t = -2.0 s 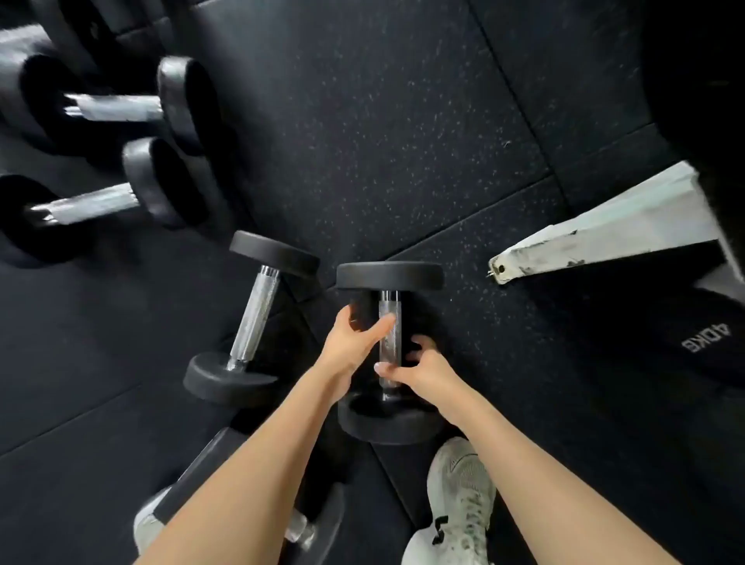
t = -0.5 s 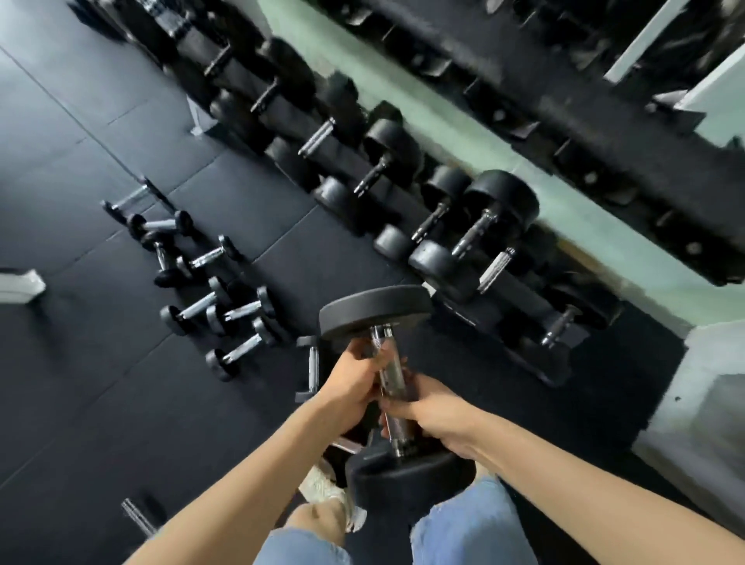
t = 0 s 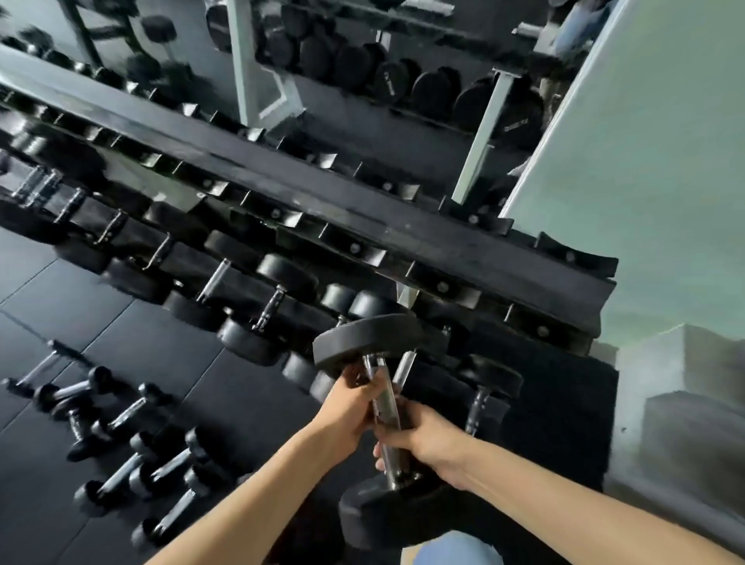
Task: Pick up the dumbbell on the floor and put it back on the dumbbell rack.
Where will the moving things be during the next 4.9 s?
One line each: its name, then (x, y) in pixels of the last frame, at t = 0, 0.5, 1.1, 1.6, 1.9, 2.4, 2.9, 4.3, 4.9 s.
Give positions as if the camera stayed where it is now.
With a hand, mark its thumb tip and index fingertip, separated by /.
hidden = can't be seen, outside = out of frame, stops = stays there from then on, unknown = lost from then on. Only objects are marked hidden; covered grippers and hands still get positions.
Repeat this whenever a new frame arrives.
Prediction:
large black dumbbell with chrome handle: (387, 419) (527, 292) (576, 283) stops
left hand: (386, 374)/(385, 367) (541, 254)/(533, 258) (592, 260)/(590, 257) (588, 254)/(568, 258) (495, 252)/(487, 259) (227, 512)/(227, 530) outside outside (319, 545)/(307, 540)
right hand: (373, 432)/(371, 418) (513, 294)/(508, 294) (559, 290)/(554, 289) (556, 284)/(558, 291) (548, 272)/(581, 255) (309, 547)/(321, 528) outside outside outside

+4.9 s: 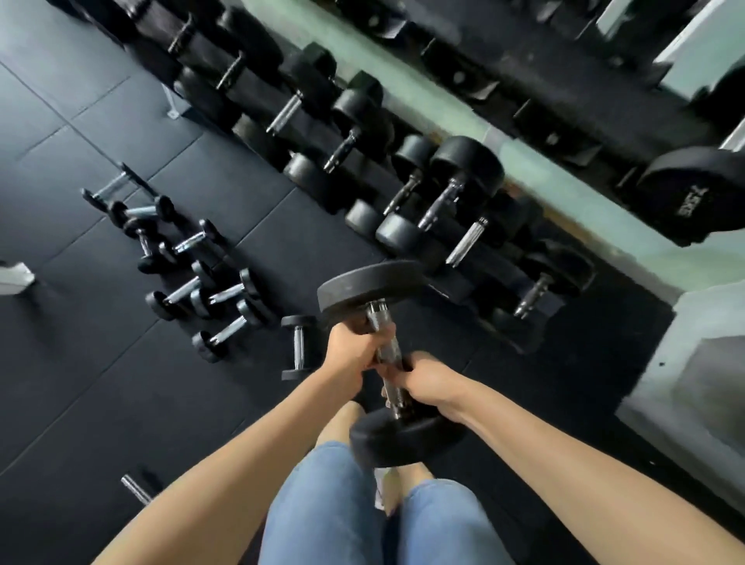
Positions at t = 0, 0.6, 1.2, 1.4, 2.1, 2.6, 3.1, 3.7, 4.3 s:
large black dumbbell with chrome handle: (389, 359) (461, 167) (577, 67) (602, 63) (604, 70) (608, 57) stops
left hand: (393, 331)/(385, 321) (482, 143)/(480, 133) (602, 40)/(606, 26) (624, 40)/(633, 21) (629, 39)/(614, 48) (542, 5)/(531, 19) (277, 203)/(284, 230) (235, 322)/(241, 340) (293, 332)/(291, 338)
right hand: (374, 366)/(379, 383) (446, 169)/(446, 174) (562, 59)/(554, 76) (592, 59)/(580, 73) (599, 56)/(592, 87) (586, 26)/(604, 39) (333, 288)/(352, 280) (282, 348)/(300, 345) (289, 346)/(307, 344)

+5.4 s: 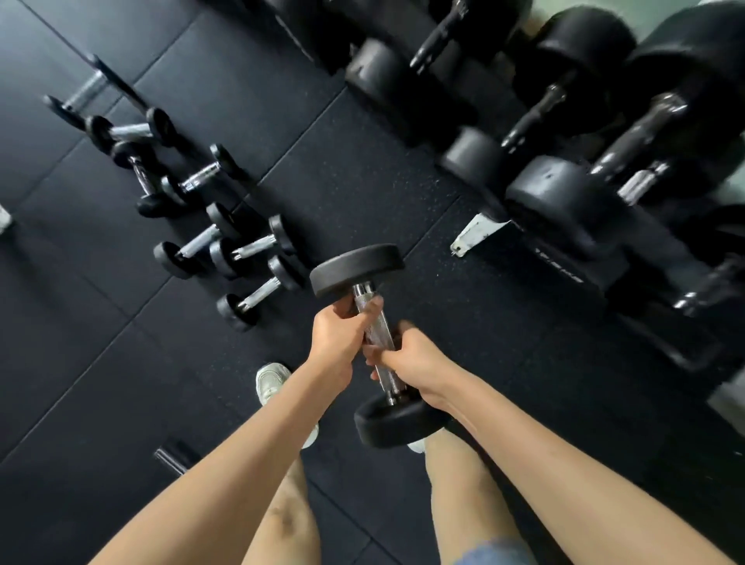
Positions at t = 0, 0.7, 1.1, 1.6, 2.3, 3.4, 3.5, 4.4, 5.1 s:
small black dumbbell with chrome handle: (380, 341) outside outside outside outside stops
small black dumbbell with chrome handle: (260, 294) (260, 294) (260, 294) (260, 294) (260, 294) (260, 294) (260, 294) (269, 296) (213, 266)
left hand: (380, 299)/(377, 298) outside outside outside outside (58, 245)/(69, 262) (78, 263)/(81, 277) (250, 299)/(263, 308) (207, 248)/(205, 254)
right hand: (361, 348)/(375, 333) outside outside outside outside (156, 265)/(195, 248) (154, 277)/(189, 259) (268, 294)/(264, 283) (220, 279)/(225, 264)

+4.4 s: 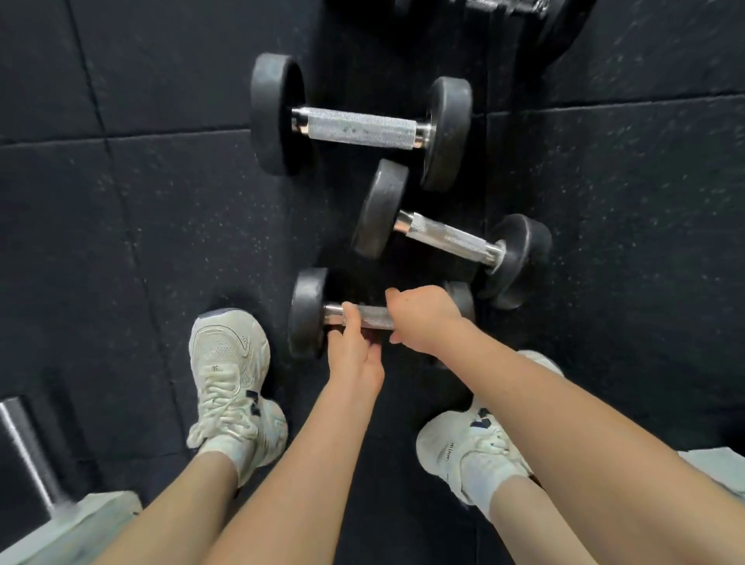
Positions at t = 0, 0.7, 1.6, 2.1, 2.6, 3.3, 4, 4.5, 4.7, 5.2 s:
small black dumbbell with chrome handle: (378, 317) (532, 529) hidden hidden hidden hidden hidden hidden hidden hidden
left hand: (350, 305)/(351, 319) (602, 466)/(560, 474) unknown
right hand: (389, 328)/(392, 295) outside unknown

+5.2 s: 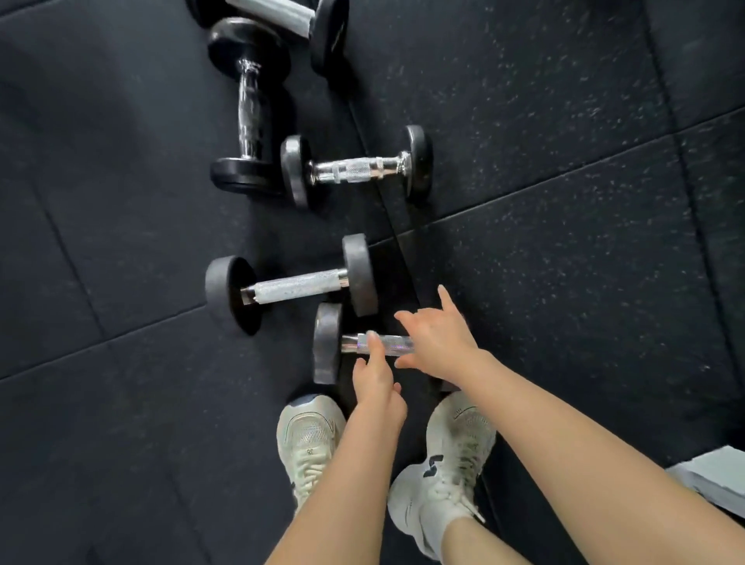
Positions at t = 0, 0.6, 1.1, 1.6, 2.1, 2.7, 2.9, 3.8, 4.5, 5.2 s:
small black dumbbell with chrome handle: (390, 345) (395, 369) outside hidden hidden hidden hidden hidden hidden hidden
left hand: (370, 331)/(372, 351) (372, 342)/(387, 350) outside unknown
right hand: (393, 358)/(400, 315) (407, 381)/(417, 373) outside unknown

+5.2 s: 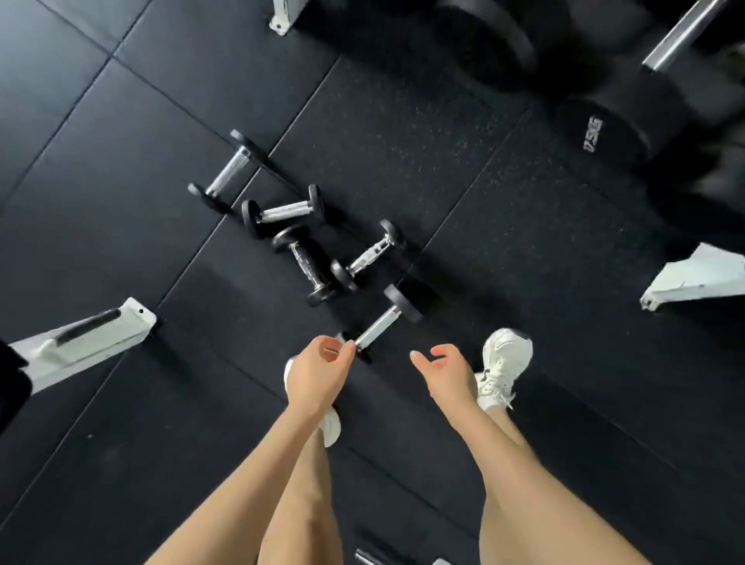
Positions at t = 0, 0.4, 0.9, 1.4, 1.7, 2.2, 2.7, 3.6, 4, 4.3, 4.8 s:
small black dumbbell with chrome handle: (377, 327) (377, 327) (378, 329) (381, 329) (407, 327) outside hidden hidden hidden hidden hidden
left hand: (348, 338)/(346, 349) (360, 324)/(351, 318) (380, 333)/(366, 320) (382, 335)/(370, 330) (411, 333)/(395, 330) outside unknown
right hand: (412, 349)/(429, 350) (386, 335)/(399, 341) (376, 315)/(389, 322) (380, 314)/(385, 317) (402, 299)/(415, 309) outside unknown

